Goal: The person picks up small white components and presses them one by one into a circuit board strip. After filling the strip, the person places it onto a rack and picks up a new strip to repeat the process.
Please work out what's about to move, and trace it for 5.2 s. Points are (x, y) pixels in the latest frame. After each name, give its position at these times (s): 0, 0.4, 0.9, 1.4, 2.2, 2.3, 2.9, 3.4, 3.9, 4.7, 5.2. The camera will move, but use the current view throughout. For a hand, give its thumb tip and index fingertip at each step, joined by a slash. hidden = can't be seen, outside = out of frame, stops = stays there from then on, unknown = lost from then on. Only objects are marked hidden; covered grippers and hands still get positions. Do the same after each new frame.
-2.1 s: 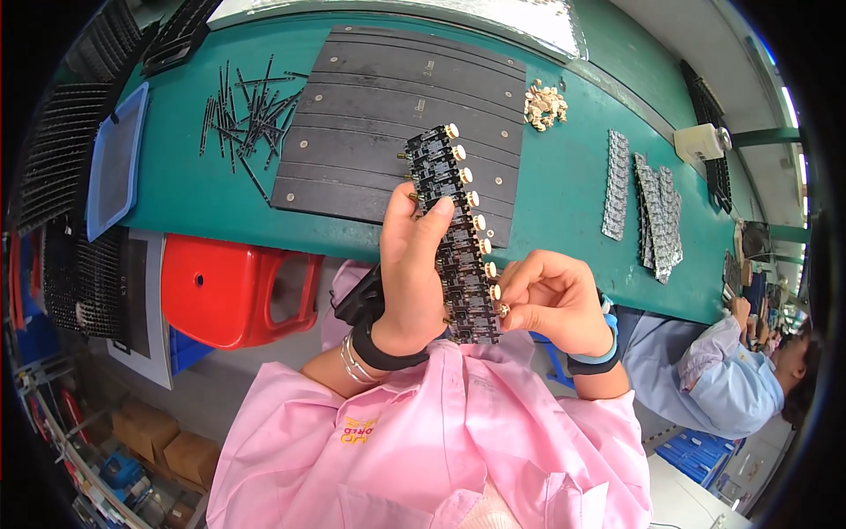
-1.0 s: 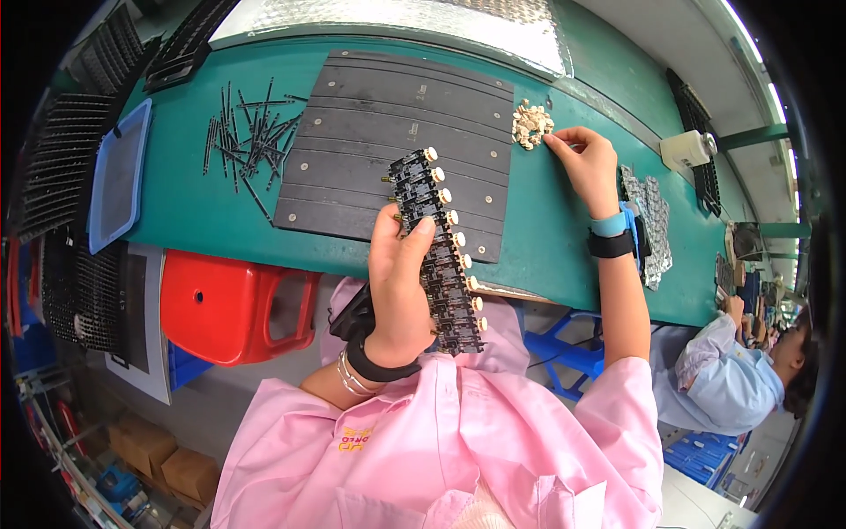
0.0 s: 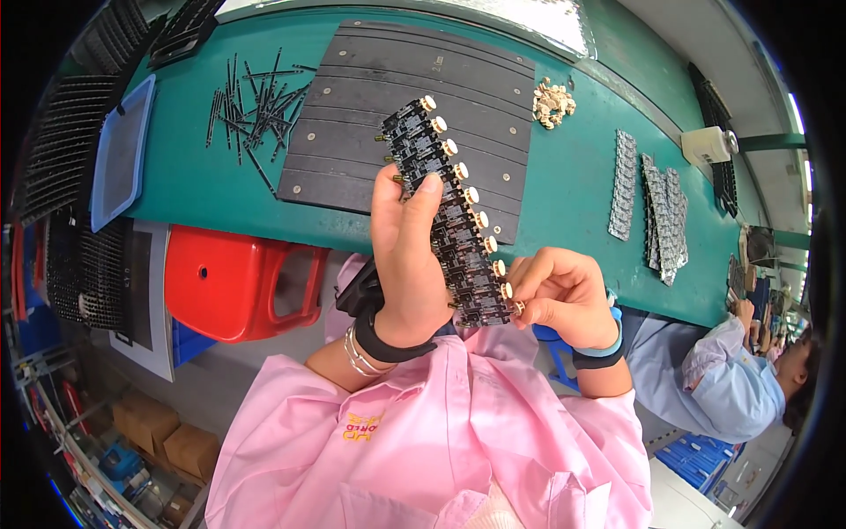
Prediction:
black circuit board strip: (451, 216) (451, 215) (449, 213) (450, 216) (401, 205) (410, 198) (652, 199) (699, 173) (689, 163) stops
black circuit board strip: hidden hidden hidden hidden hidden (681, 230) (681, 230) (681, 230) (681, 230) (681, 230) (713, 244)
small white round component: (508, 290) (506, 289) (505, 287) (506, 289) (471, 261) (483, 252) (672, 220) (713, 197) (706, 181) (709, 180) hidden
small white round component: (518, 307) (517, 310) (516, 300) (512, 307) (490, 279) (503, 270) (682, 230) (717, 204) (710, 186) (713, 183) hidden
left hand: (424, 177)/(436, 171) (429, 176)/(441, 170) (425, 176)/(436, 172) (429, 180)/(436, 170) (394, 179)/(404, 166) (409, 182)/(422, 167) (505, 240)/(501, 209) (475, 255)/(474, 251) (476, 252)/(475, 251) (452, 253)/(467, 253) (458, 247)/(476, 246)
right hand: (523, 318)/(521, 300) (521, 318)/(524, 299) (523, 300)/(521, 297) (519, 308)/(522, 306) (483, 309)/(482, 294) (500, 300)/(498, 287) (664, 245)/(664, 241) (708, 215)/(708, 215) (702, 195)/(701, 195) (701, 204)/(702, 206) (727, 216)/(727, 221)

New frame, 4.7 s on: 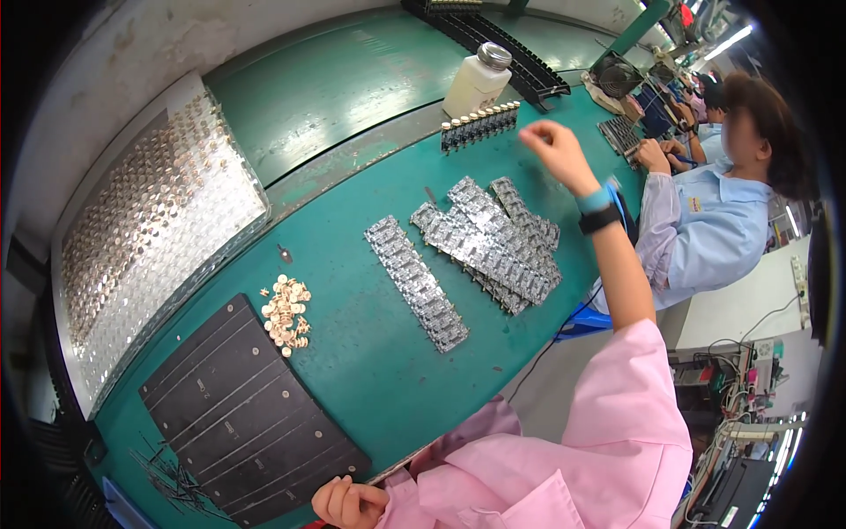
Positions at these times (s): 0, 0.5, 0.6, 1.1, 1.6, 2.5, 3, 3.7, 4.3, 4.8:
black circuit board strip: (526, 213) (566, 208) (567, 261) (361, 492) (349, 505) (394, 506) (391, 506) (376, 528) (334, 492) (329, 503)
small white round component: hidden hidden hidden hidden hidden (391, 456) (392, 456) (414, 506) (377, 478) (405, 513)
left hand: (347, 487)/(351, 488) (345, 484)/(350, 483) (352, 484)/(347, 481) (363, 484)/(349, 468) (348, 494)/(333, 474) (407, 503)/(381, 480) (405, 502)/(378, 481) outside (354, 518)/(308, 477) (344, 508)/(308, 471)
right hand: (524, 139)/(527, 137) (558, 147)/(564, 148) (580, 183)/(589, 183) (318, 292)/(314, 264) (315, 289)/(311, 274) (400, 460)/(386, 446) (402, 464)/(398, 446) (418, 515)/(415, 490) (386, 481)/(380, 470) (414, 515)/(405, 507)

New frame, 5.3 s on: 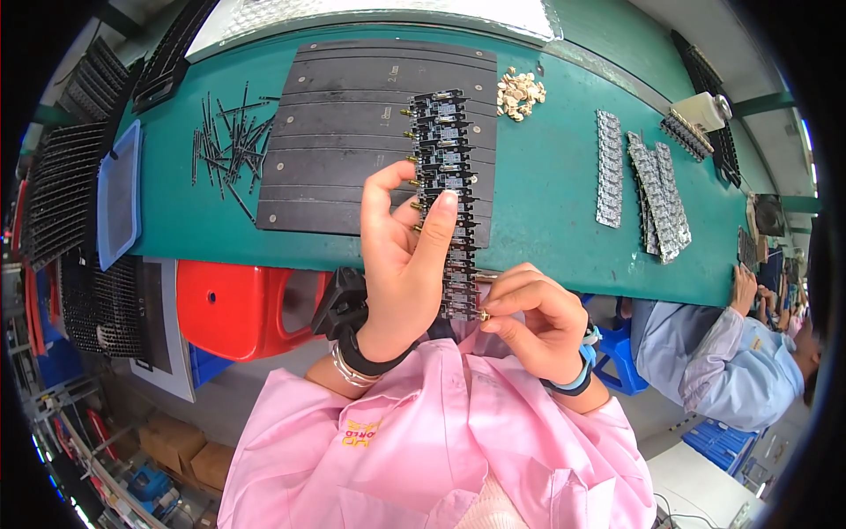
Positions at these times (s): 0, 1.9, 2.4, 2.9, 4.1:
black circuit board strip: (447, 206) hidden (438, 213) (454, 222) (457, 218)
small white round component: hidden (542, 126) (547, 198) (543, 243) (495, 291)
right hand: (485, 325)/(495, 312) (548, 129)/(547, 121) (565, 182)/(533, 168) (562, 232)/(537, 232) (501, 303)/(508, 288)

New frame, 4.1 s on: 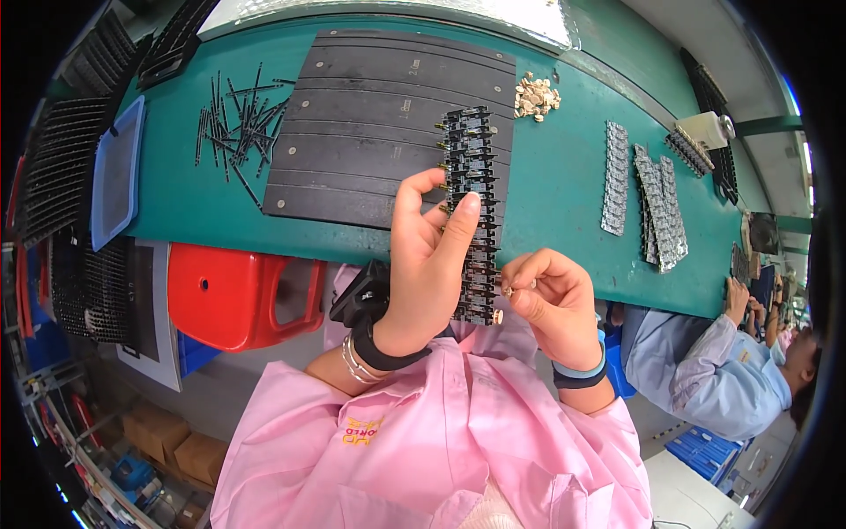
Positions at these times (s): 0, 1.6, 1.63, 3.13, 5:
black circuit board strip: (473, 216) (483, 221) (483, 221) (491, 223) hidden
small white round component: hidden (542, 262) (540, 260) (515, 282) hidden
left hand: (473, 199)/(453, 176) (484, 206)/(468, 183) (484, 206)/(468, 183) (493, 211)/(473, 186) unknown
right hand: (514, 302)/(520, 287) (565, 247)/(531, 246) (561, 247)/(528, 245) (526, 268)/(521, 274) (579, 192)/(578, 183)

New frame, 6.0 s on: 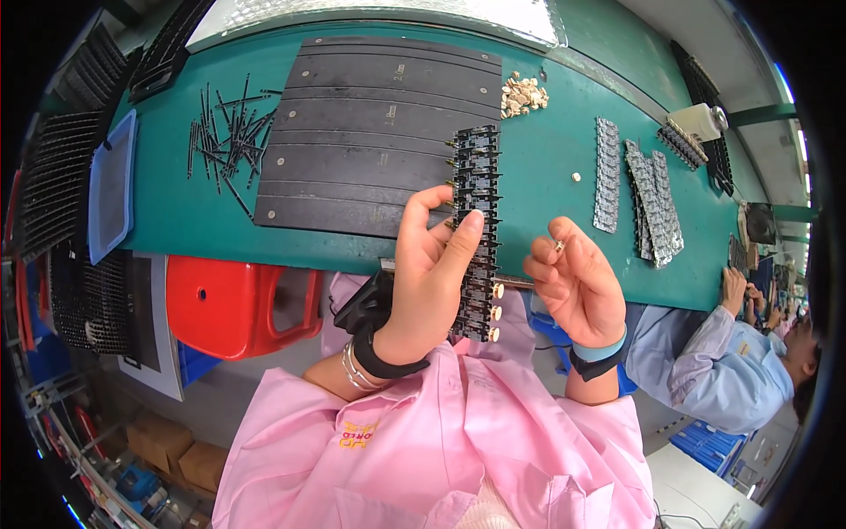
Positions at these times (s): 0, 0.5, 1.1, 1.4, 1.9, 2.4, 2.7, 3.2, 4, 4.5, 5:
black circuit board strip: (476, 233) (480, 235) (489, 239) (490, 238) (484, 236) (491, 239) (501, 249) (503, 248) (494, 246) (489, 243) (483, 242)
small white round component: (494, 335) (498, 336) (502, 339) (503, 338) (498, 339) (503, 338) (505, 348) (505, 343) (502, 346) (498, 345) (493, 343)
small white round component: (497, 313) (500, 315) (506, 319) (506, 318) (502, 317) (506, 318) (511, 329) (510, 324) (505, 326) (502, 324) (497, 321)
small white round component: (498, 291) (502, 294) (508, 299) (509, 298) (505, 295) (510, 297) (516, 309) (515, 304) (510, 305) (507, 302) (501, 299)
small white round component: (558, 246) (541, 263) (513, 277) (512, 276) (507, 272) (513, 275) (519, 287) (519, 284) (514, 282) (511, 279) (504, 277)
small white round component: (575, 176) (575, 176) (575, 176) (575, 176) (575, 176) (533, 249) (526, 265) (524, 263) (514, 262) (511, 260) (505, 256)
left hand: (474, 219)/(460, 194) (480, 220)/(464, 196) (488, 226)/(470, 200) (489, 226)/(471, 200) (482, 221)/(466, 197) (492, 224)/(476, 200) (503, 233)/(486, 207) (507, 236)/(488, 209) (493, 233)/(479, 205) (488, 229)/(474, 201) unknown
right hand: (576, 242)/(557, 231) (551, 264)/(540, 252) (514, 287)/(519, 267) (513, 287)/(513, 265) (591, 185)/(601, 169) (536, 252)/(546, 236) (527, 281)/(541, 255) (526, 275)/(536, 261) (520, 259)/(527, 243) (558, 113)/(564, 98) (556, 110)/(556, 101)

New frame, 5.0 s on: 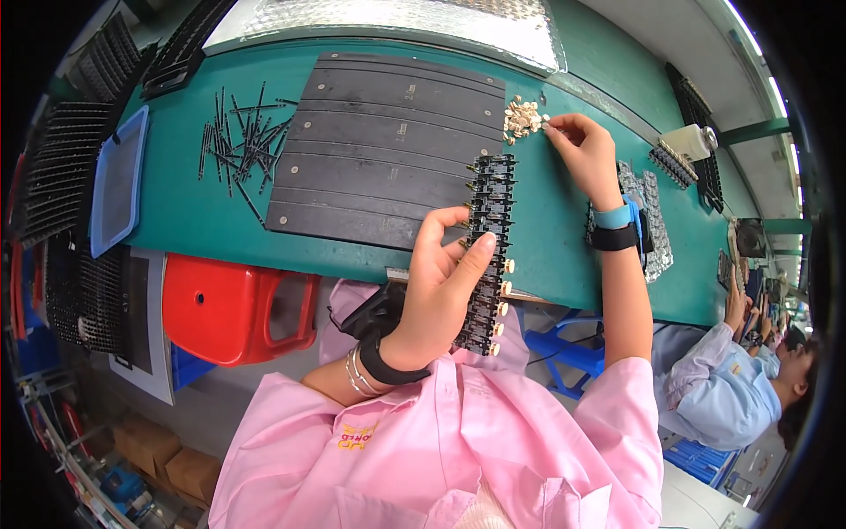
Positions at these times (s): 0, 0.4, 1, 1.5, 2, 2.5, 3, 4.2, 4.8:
small white round component: hidden hidden hidden hidden (572, 224) (553, 239) (527, 259) (522, 251) (521, 253)
small white round component: hidden (513, 167) (513, 167) (507, 203) (513, 198) (513, 198) (513, 198) hidden hidden
right hand: (554, 132)/(554, 124) (565, 165)/(564, 172) (511, 180)/(517, 160) (508, 213)/(518, 198) (546, 204)/(547, 193) (517, 217)/(519, 202) (543, 259)/(520, 252) (531, 241)/(529, 232) (532, 243)/(538, 228)

